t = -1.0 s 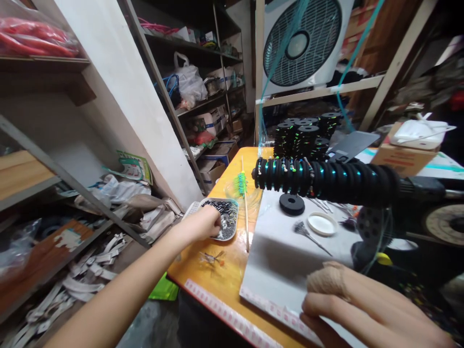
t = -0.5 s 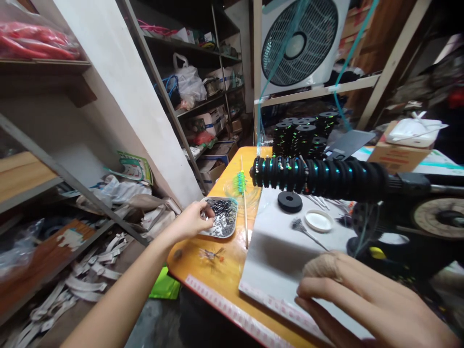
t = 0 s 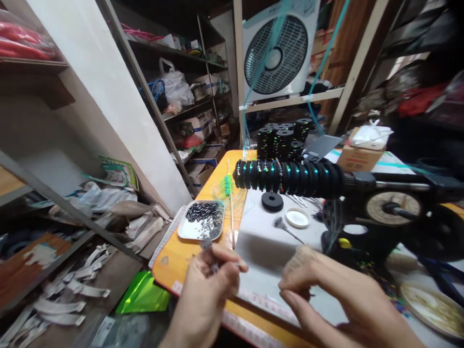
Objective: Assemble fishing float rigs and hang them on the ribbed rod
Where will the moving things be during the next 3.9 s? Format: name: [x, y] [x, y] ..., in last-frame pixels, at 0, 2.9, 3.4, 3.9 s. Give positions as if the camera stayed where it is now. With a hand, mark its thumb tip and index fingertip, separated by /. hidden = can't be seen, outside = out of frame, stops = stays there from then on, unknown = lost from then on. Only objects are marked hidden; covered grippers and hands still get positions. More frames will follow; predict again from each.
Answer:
grey stopper bundle on wire loops: [206, 246] hidden hidden [219, 253]
right hand: [288, 282]/[291, 302] [295, 227]/[278, 225] unknown

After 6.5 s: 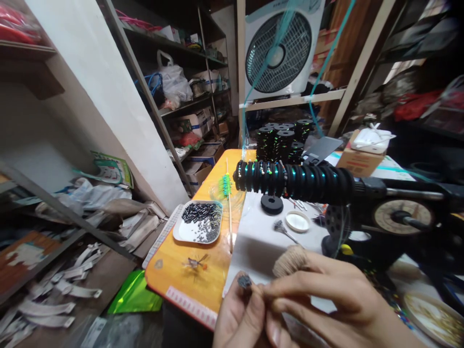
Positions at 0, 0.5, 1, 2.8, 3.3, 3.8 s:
grey stopper bundle on wire loops: hidden hidden [178, 274] hidden hidden [195, 340]
orange stopper bundle on wire loops: [194, 263] [194, 263] [196, 264] hidden hidden [215, 292]

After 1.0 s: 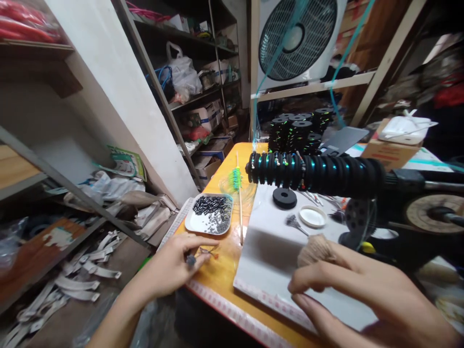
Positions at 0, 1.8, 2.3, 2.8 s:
grey stopper bundle on wire loops: [191, 261] hidden hidden [209, 321]
orange stopper bundle on wire loops: [207, 252] hidden hidden [226, 279]
right hand: [301, 285]/[296, 302] [289, 268]/[295, 292] [285, 282]/[285, 301] [306, 276]/[295, 291]

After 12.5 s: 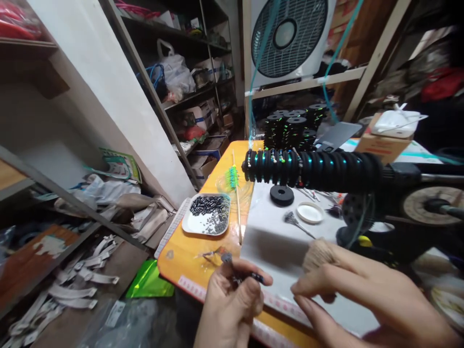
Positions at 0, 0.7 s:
grey stopper bundle on wire loops: [226, 258] [237, 262]

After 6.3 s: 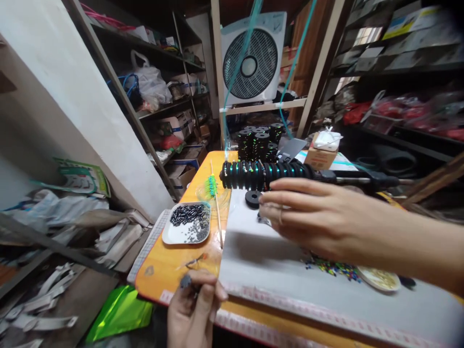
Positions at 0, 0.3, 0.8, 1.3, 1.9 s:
grey stopper bundle on wire loops: hidden [141, 277] [190, 278] [229, 326] [219, 300]
orange stopper bundle on wire loops: [192, 263] [192, 263] [205, 262] [248, 302] [234, 297]
right hand: [285, 231]/[275, 238] [267, 312]/[265, 323] [260, 304]/[245, 316] [254, 299]/[247, 308] [263, 301]/[254, 310]

